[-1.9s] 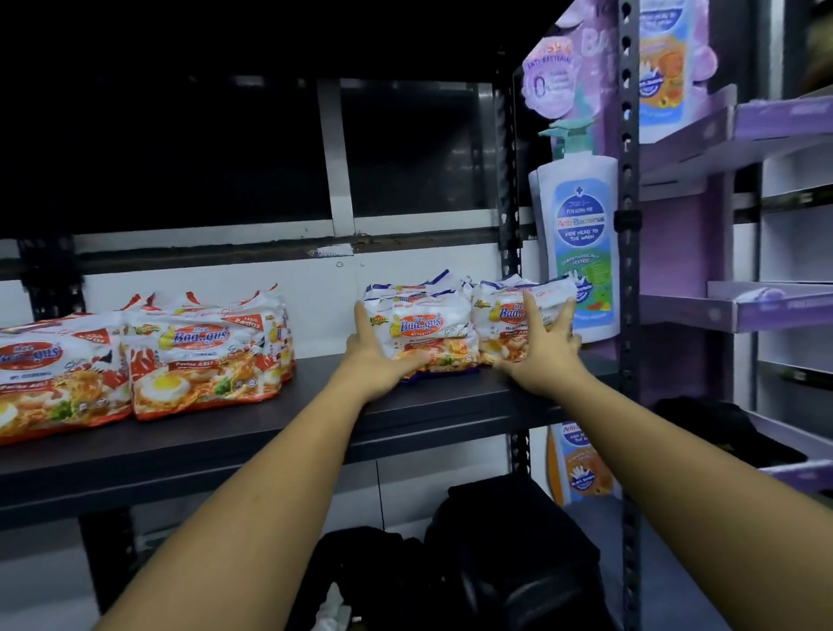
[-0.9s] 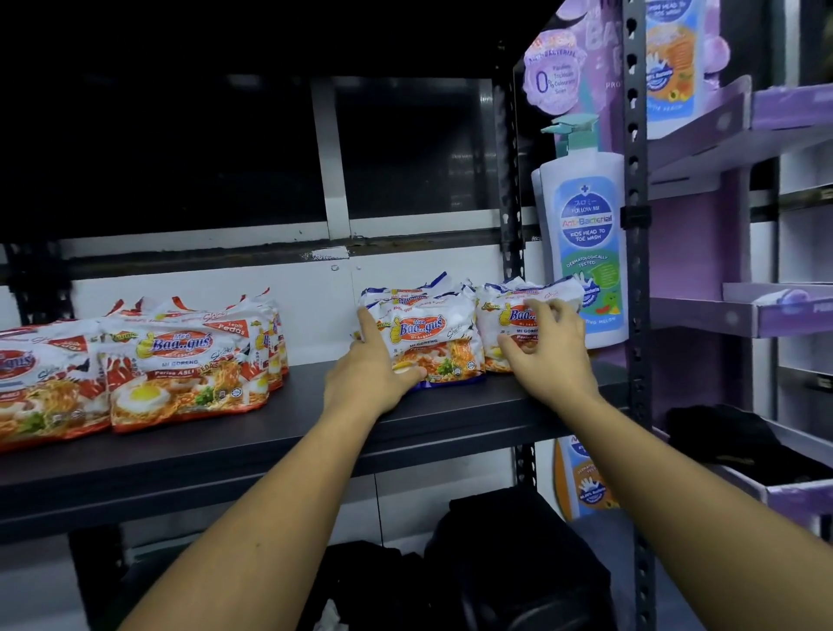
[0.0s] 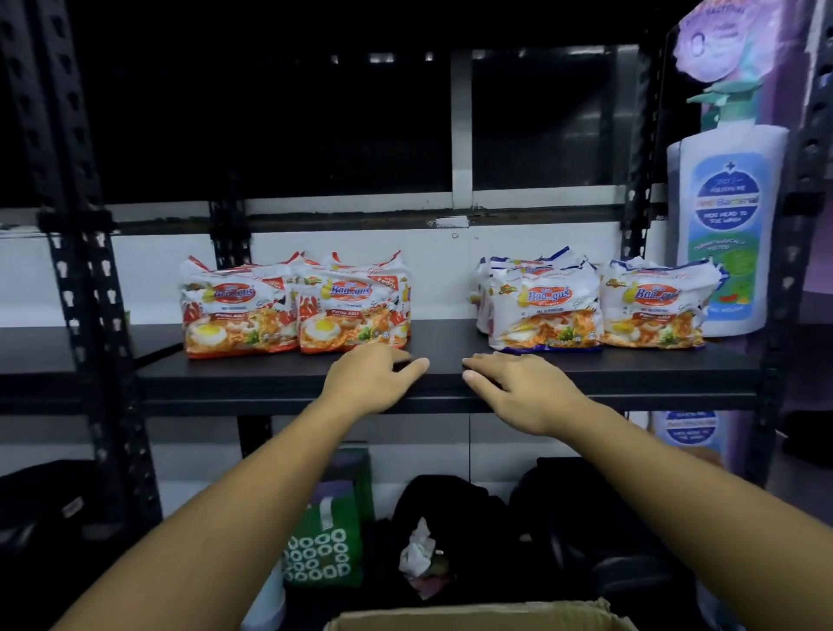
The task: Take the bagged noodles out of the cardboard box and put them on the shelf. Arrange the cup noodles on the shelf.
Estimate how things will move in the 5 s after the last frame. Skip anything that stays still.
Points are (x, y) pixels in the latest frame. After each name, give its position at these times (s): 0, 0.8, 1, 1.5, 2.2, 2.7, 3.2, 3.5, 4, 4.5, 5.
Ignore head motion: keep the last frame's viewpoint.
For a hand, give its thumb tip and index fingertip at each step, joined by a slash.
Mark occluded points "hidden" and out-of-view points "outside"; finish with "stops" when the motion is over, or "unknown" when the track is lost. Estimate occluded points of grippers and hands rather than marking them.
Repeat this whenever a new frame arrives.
red-and-white noodle bag: (241, 312) (241, 312) (241, 312) (241, 312) (241, 312) (233, 280) (232, 264) (223, 233) (196, 95) stops
red-and-white noodle bag: (354, 310) (354, 310) (354, 310) (354, 310) (354, 310) (351, 296) (357, 316) (351, 306) (345, 270) stops
left hand: (427, 357)/(416, 358) (403, 360)/(388, 375) (397, 359)/(393, 357) (317, 246)/(318, 265) (254, 193)/(248, 217) (240, 247)/(184, 248) (242, 273)/(211, 278) (240, 269)/(210, 271) (286, 230)/(288, 246) (292, 30)/(298, 63) outside
right hand: (470, 370)/(462, 360) (443, 363)/(441, 362) (441, 360)/(440, 355) (390, 234)/(400, 257) (319, 181)/(333, 204) (300, 245)/(322, 233) (311, 296)/(318, 268) (302, 290)/(317, 263) (328, 225)/(346, 247) (335, 18)/(331, 51) outside

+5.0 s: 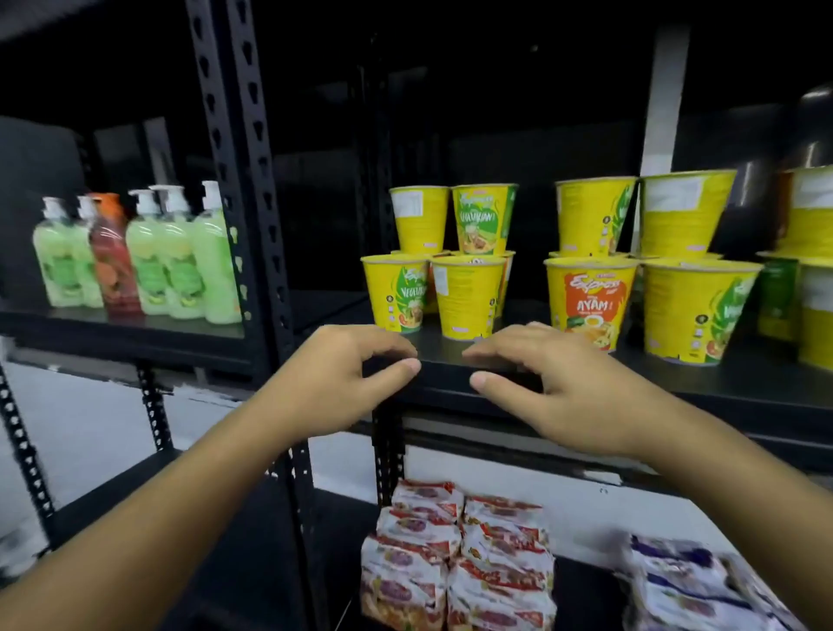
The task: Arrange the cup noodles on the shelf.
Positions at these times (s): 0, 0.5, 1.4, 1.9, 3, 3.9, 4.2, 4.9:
left hand: (413, 362)/(418, 359) (426, 338)/(438, 337) (403, 299)/(363, 262) (396, 297)/(373, 269) (396, 313)/(382, 274) (410, 327)/(410, 337) (419, 341)/(435, 336) (417, 342)/(434, 337)
right hand: (473, 376)/(462, 355) (459, 339)/(490, 347) (446, 330)/(478, 319) (447, 330)/(478, 321) (447, 330)/(475, 329) (450, 332)/(486, 315) (447, 327)/(482, 305) (443, 320)/(509, 269)

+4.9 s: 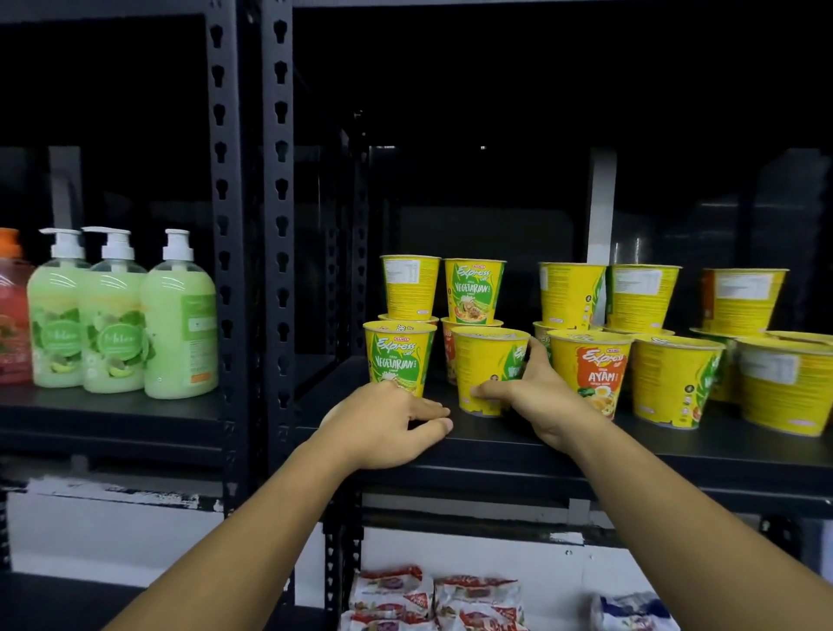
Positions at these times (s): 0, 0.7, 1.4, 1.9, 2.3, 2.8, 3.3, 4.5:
left hand: (446, 419)/(448, 411) (447, 417)/(445, 409) (448, 416)/(443, 410) (383, 364)/(369, 359) (404, 392)/(365, 343) (406, 389)/(380, 352) (405, 381)/(380, 350) (405, 380)/(385, 355)
right hand: (461, 393)/(511, 341) (469, 402)/(515, 333) (463, 391)/(492, 353) (459, 390)/(484, 358) (460, 392)/(483, 362) (460, 390)/(483, 361) (459, 391)/(481, 370) (459, 390)/(491, 370)

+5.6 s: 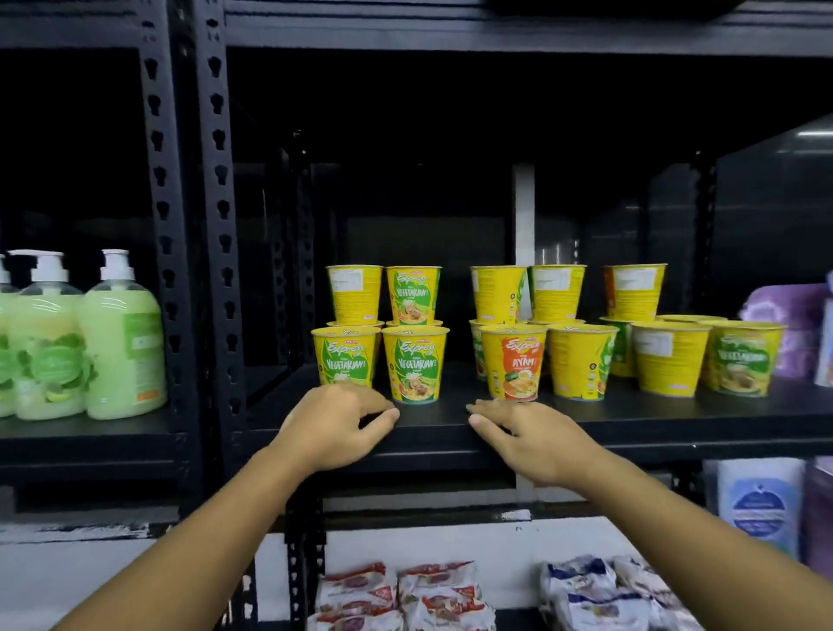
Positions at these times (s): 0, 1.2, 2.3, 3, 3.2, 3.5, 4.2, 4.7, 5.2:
left hand: (394, 407)/(391, 417) (544, 374)/(497, 341) (524, 366)/(504, 370) (564, 404)/(557, 406) (562, 403)/(554, 409) (567, 408)/(566, 406) (570, 407)/(564, 402) (568, 403)/(562, 403) (522, 358)/(500, 348)
right hand: (473, 417)/(468, 400) (570, 406)/(548, 403) (573, 406)/(551, 401) (578, 380)/(603, 341) (577, 389)/(592, 347) (577, 385)/(598, 349) (578, 391)/(600, 353) (584, 397)/(596, 361) (582, 397)/(596, 358)

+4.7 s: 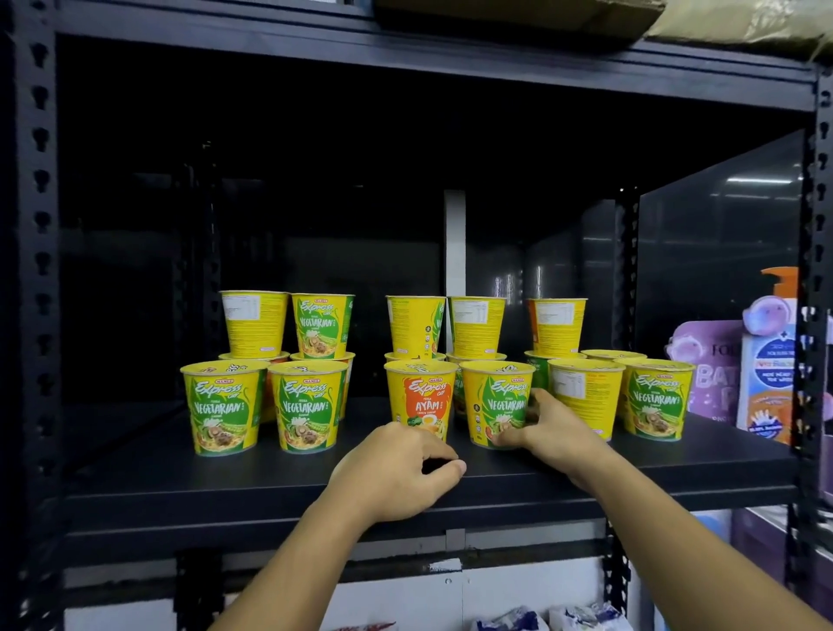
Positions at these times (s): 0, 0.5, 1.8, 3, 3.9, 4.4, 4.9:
left hand: (462, 456)/(462, 452) (418, 402)/(395, 390) (432, 425)/(391, 382) (454, 406)/(384, 334) (436, 422)/(409, 383) (439, 413)/(414, 418) (472, 462)/(477, 454)
right hand: (491, 444)/(508, 402) (488, 444)/(507, 399) (484, 438)/(503, 399) (485, 437)/(504, 397) (484, 436)/(498, 401) (484, 433)/(507, 417) (549, 457)/(546, 440)

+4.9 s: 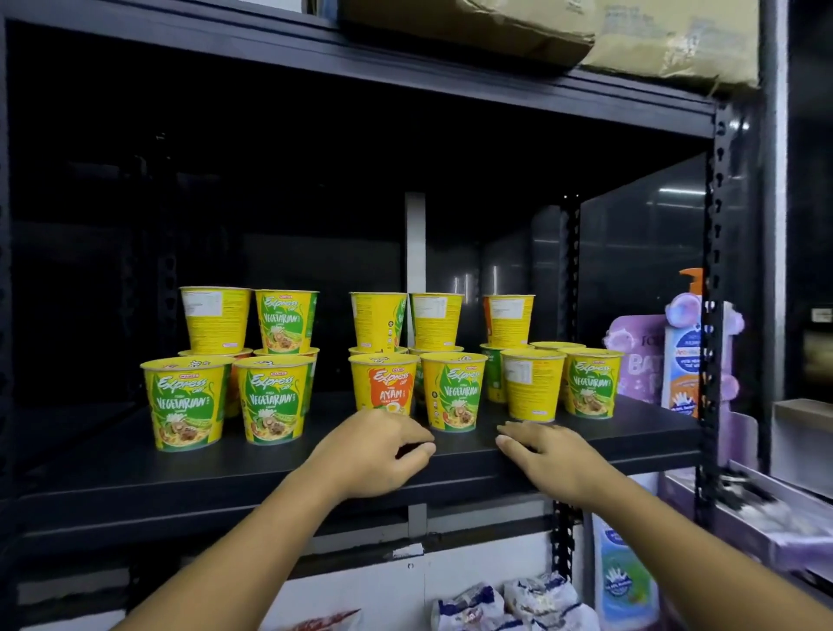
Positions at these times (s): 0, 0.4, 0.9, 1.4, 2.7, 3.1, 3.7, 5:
yellow-orange ayam noodle cup: (532, 384) (532, 384) (532, 384) (532, 384) (532, 387) (536, 386) (539, 386) (559, 379)
left hand: (433, 442)/(438, 436) (517, 448)/(511, 455) (557, 425)/(535, 442) (545, 423)/(516, 411) (546, 400)/(493, 363) (551, 397)/(498, 360) (557, 398)/(506, 362) (607, 422)/(588, 424)
right hand: (501, 436)/(499, 422) (567, 431)/(558, 431) (613, 419)/(618, 425) (609, 417)/(599, 414) (614, 409)/(598, 406) (613, 409)/(598, 405) (614, 409)/(597, 405) (611, 401)/(606, 384)

